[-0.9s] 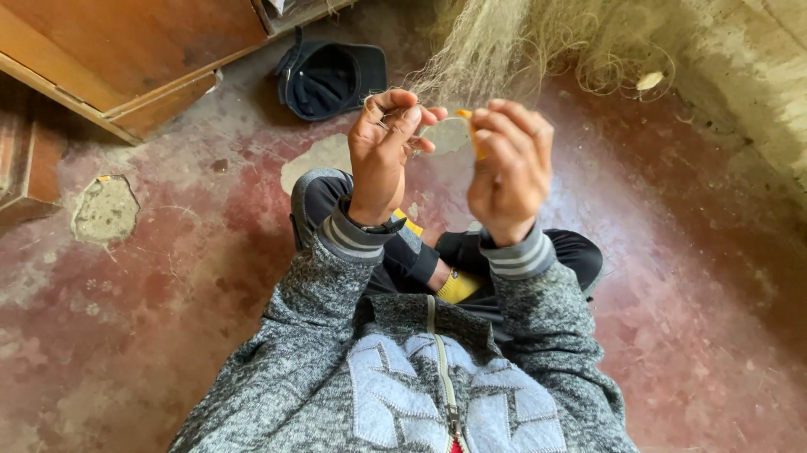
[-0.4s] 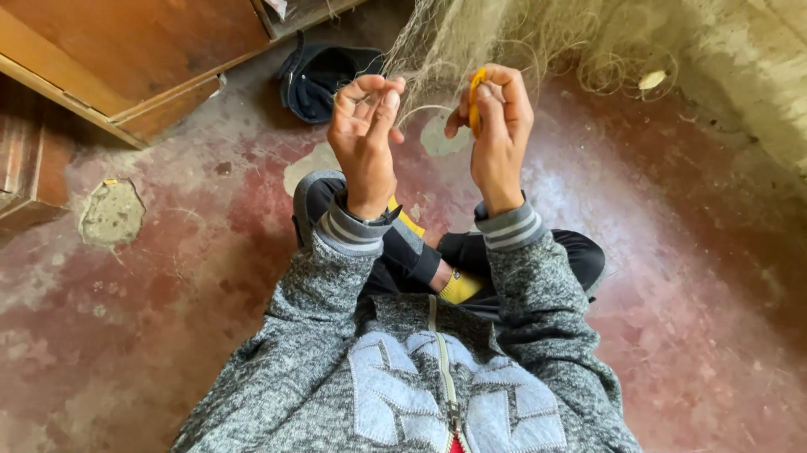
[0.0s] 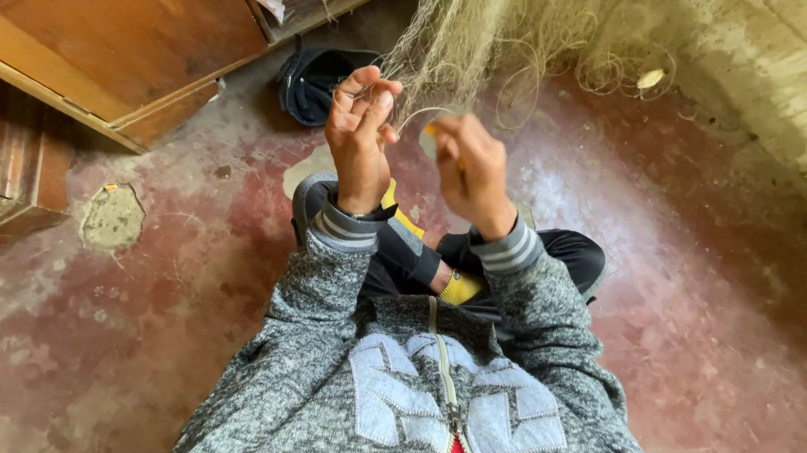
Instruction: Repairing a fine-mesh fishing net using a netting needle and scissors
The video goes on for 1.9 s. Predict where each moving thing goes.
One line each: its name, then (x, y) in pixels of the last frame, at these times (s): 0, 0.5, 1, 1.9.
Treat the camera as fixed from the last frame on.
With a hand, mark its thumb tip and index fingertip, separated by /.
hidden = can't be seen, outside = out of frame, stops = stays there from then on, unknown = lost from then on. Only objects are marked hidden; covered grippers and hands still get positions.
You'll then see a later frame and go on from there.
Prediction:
yellow netting needle: (444, 142) (468, 102) (448, 133) (412, 186)
left hand: (384, 95)/(375, 77) (379, 94)/(375, 80) (349, 80)/(346, 77) (380, 96)/(371, 79)
right hand: (446, 136)/(432, 133) (477, 88)/(465, 91) (450, 119)/(422, 96) (421, 182)/(400, 179)

